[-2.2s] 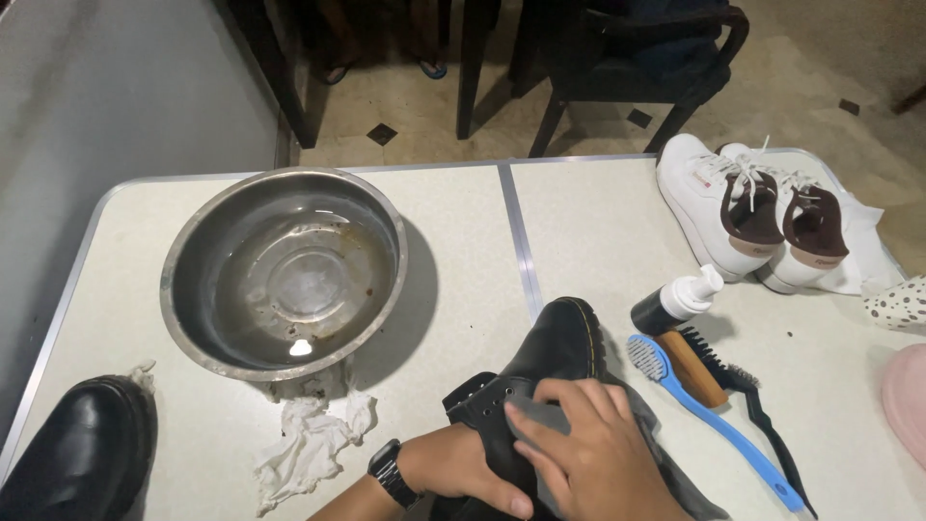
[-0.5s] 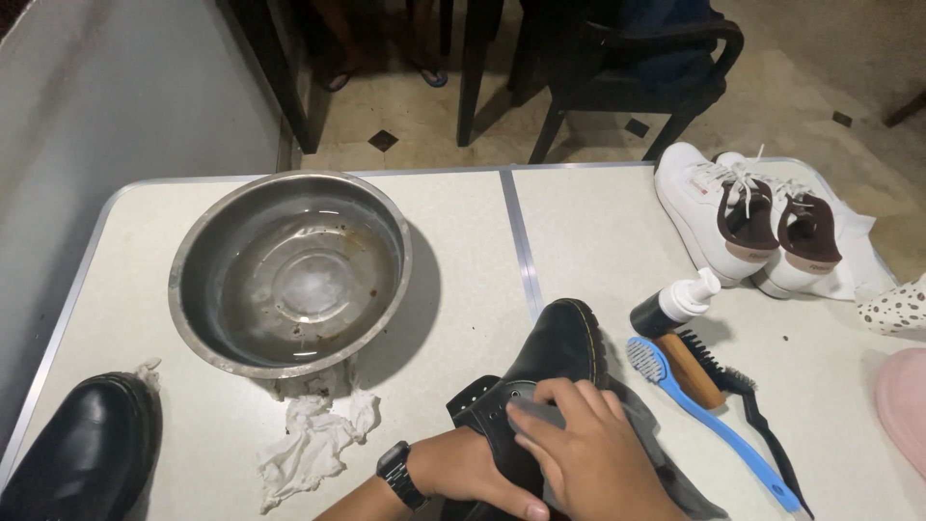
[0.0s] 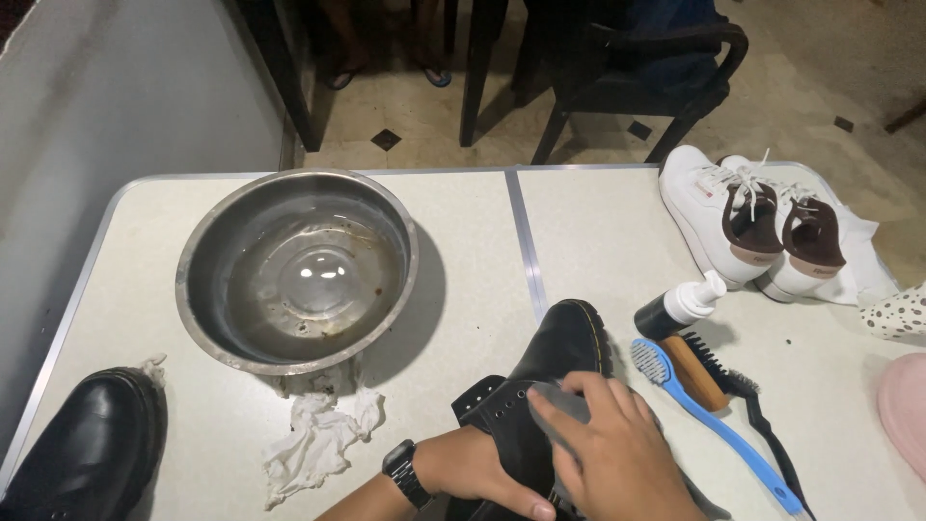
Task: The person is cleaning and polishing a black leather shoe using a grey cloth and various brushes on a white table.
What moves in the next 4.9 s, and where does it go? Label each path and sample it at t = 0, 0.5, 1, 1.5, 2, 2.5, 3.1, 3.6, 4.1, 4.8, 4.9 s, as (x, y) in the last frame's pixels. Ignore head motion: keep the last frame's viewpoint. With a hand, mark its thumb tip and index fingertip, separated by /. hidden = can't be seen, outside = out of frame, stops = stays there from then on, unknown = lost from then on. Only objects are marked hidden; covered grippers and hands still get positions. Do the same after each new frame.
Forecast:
black leather shoe: (530, 405) (532, 410) (528, 400) (542, 408) (540, 408) (552, 365) (547, 351) (530, 387) (548, 351) stops
grey cloth: (564, 408) (569, 408) (557, 406) (696, 460) (817, 473) (613, 421) (594, 394) (599, 405) (597, 387) stops
left hand: (546, 503)/(581, 413) (549, 509)/(585, 400) (549, 511)/(580, 448) (536, 502)/(549, 413) (537, 504)/(539, 404) (527, 520)/(532, 501) outside/(564, 451) (534, 511)/(566, 465) outside/(568, 454) (531, 456)/(556, 424) (536, 454)/(559, 420)
right hand: (565, 445)/(531, 399) (573, 446)/(534, 396) (555, 449)/(524, 397) (835, 486)/(785, 436) outside/(856, 489) (509, 451)/(497, 418) (518, 440)/(520, 395) (512, 486)/(503, 470) (520, 433)/(517, 408) (538, 445)/(513, 428) (538, 445)/(512, 428)

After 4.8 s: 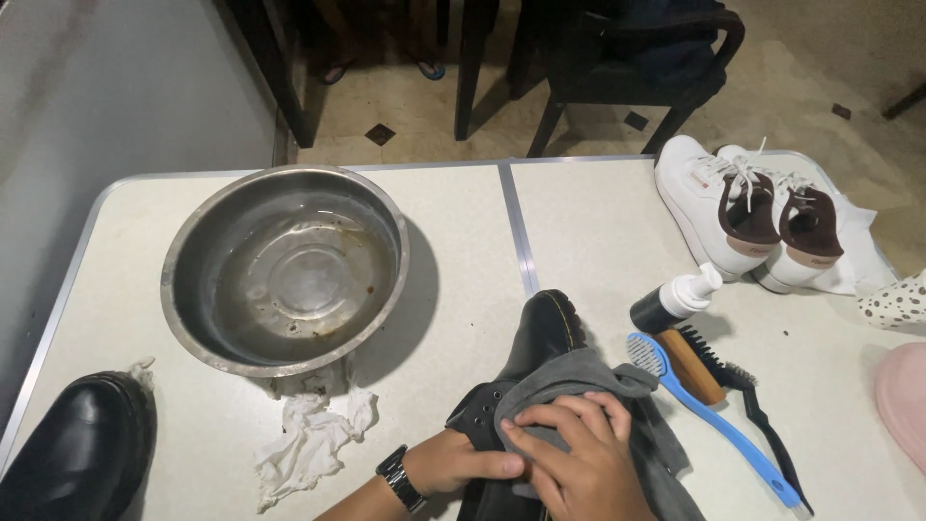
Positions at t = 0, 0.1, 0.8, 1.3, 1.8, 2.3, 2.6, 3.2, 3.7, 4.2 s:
black leather shoe: (535, 350) (534, 350) (518, 410) (513, 408) (525, 367) (526, 361) (527, 355) (526, 360) (500, 419) (500, 404)
left hand: (522, 455)/(548, 422) (527, 453)/(551, 418) (506, 442)/(537, 426) (497, 438)/(517, 409) (496, 421)/(522, 421) (493, 443)/(501, 398) (489, 416)/(518, 426) (491, 412)/(515, 402) (487, 440)/(495, 391) (494, 396)/(524, 410)
right hand: (530, 444)/(504, 427) (529, 443)/(503, 427) (546, 432)/(537, 409) (541, 430)/(532, 403) (505, 452)/(495, 431) (494, 468)/(487, 446) (508, 472)/(487, 423) (501, 485)/(488, 458) (513, 425)/(504, 378) (529, 466)/(511, 424)

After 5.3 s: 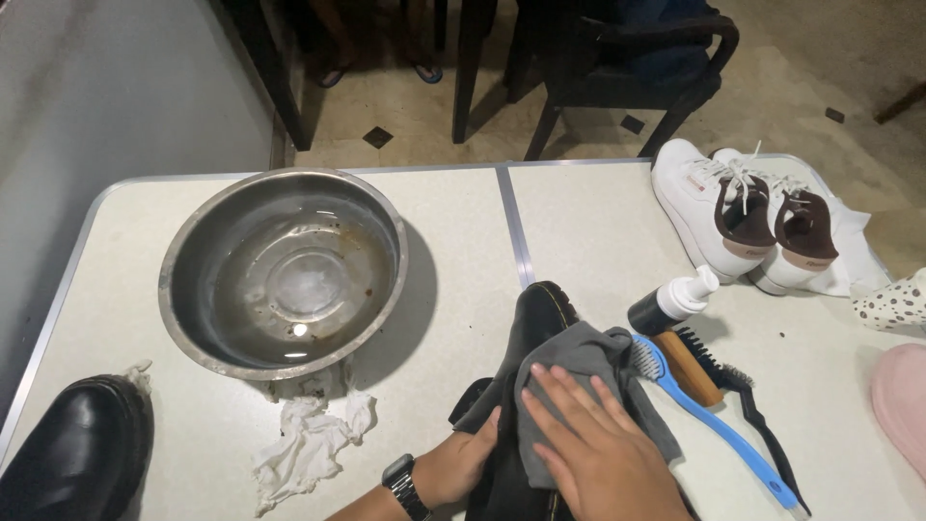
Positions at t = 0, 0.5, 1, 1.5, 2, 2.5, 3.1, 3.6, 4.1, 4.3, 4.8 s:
left hand: (499, 407)/(528, 445) (497, 432)/(533, 458) (499, 418)/(519, 434) (505, 423)/(530, 417) (504, 417)/(532, 410) (507, 413)/(529, 404) (502, 411)/(528, 402) (504, 411)/(528, 415) (498, 411)/(523, 397) (505, 414)/(524, 447) (495, 411)/(525, 405)
right hand: (538, 445)/(524, 393) (538, 430)/(532, 378) (539, 477)/(522, 447) (549, 426)/(529, 386) (566, 493)/(540, 449) (537, 468)/(525, 410) (561, 480)/(540, 451) (557, 416)/(545, 384) (566, 480)/(547, 451) (566, 438)/(544, 411) (554, 463)/(536, 421)

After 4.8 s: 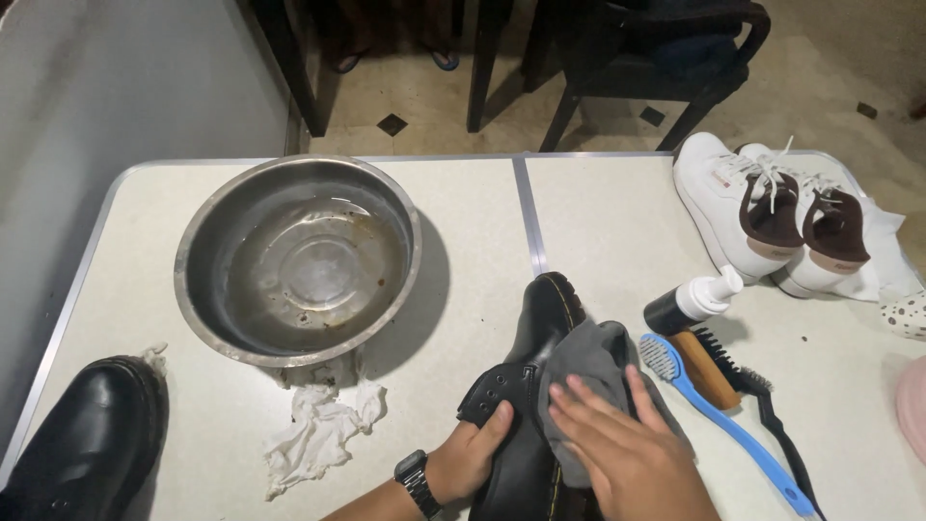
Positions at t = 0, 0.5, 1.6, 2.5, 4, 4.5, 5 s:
grey cloth: (599, 370) (605, 377) (607, 386) (601, 374) (671, 448) (711, 455) (765, 464)
left hand: (507, 403)/(537, 398) (508, 404)/(534, 410) (494, 402)/(520, 376) (517, 414)/(541, 400) (496, 393)/(520, 390) (496, 392)/(524, 384) (500, 390)/(528, 385)
right hand: (566, 458)/(548, 414) (574, 436)/(557, 410) (538, 470)/(537, 416) (561, 388)/(552, 371) (749, 494)/(750, 455) unknown

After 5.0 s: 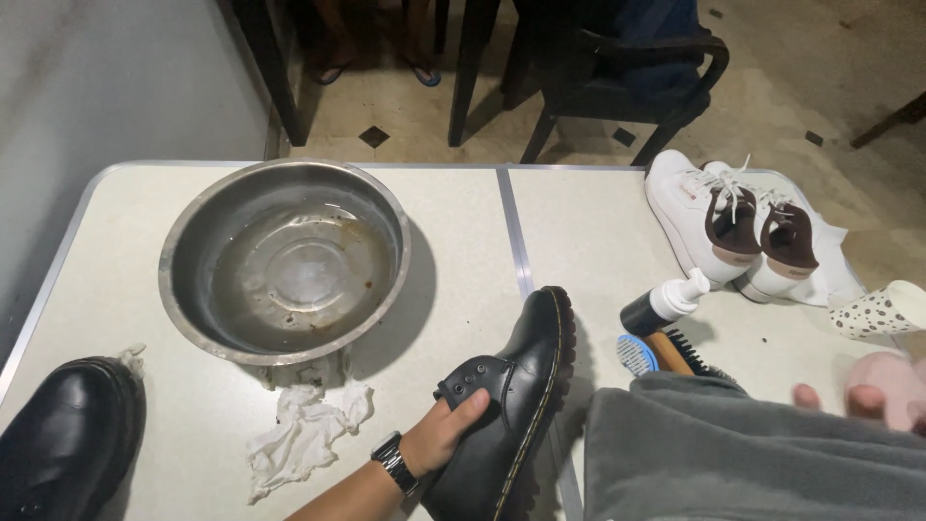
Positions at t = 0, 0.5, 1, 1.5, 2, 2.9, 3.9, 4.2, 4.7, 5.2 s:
grey cloth: (731, 456) (623, 436) (553, 418) (567, 417) (584, 415) (538, 426) (557, 413) (565, 397) (564, 407) (587, 401)
left hand: (484, 392)/(511, 388) (485, 398)/(508, 389) (484, 399)/(511, 392) (496, 420)/(512, 424) (505, 417)/(520, 459) (498, 405)/(525, 425) (486, 425)/(512, 407) (499, 404)/(526, 407) (497, 440)/(515, 387) (502, 413)/(539, 399)
right hand: outside/(748, 480) (642, 393)/(632, 339) (549, 414)/(556, 384) (569, 424)/(576, 395) (595, 429)/(596, 389) (574, 484)/(528, 439) (580, 439)/(552, 405) (571, 405)/(562, 383) (573, 427)/(568, 399) (571, 345)/(567, 332)

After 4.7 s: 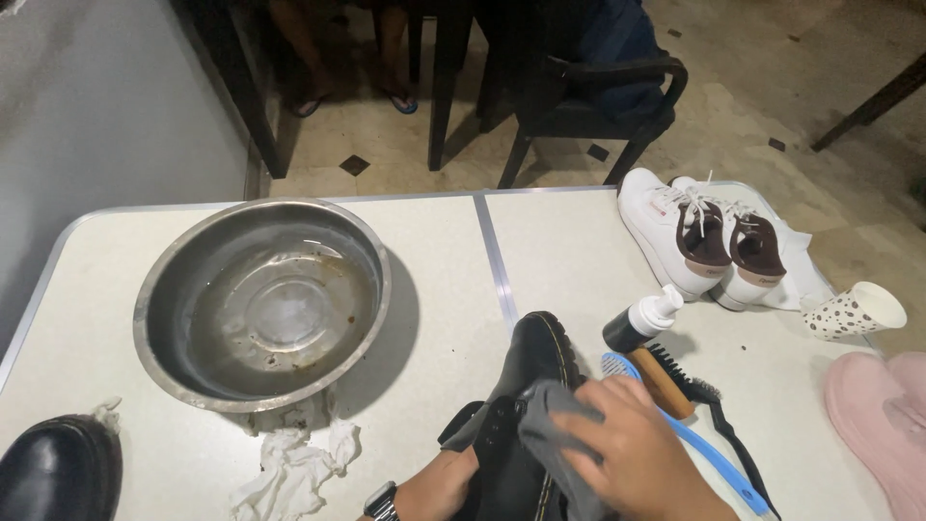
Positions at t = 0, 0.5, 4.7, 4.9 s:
black leather shoe: (506, 423) (516, 428) hidden (516, 461)
grey cloth: (553, 431) (575, 423) (577, 433) (569, 425)
left hand: (488, 470)/(503, 414) (490, 443)/(528, 425) unknown
right hand: (563, 451)/(556, 423) (556, 368)/(552, 356) (550, 350)/(546, 344) (547, 351)/(545, 349)

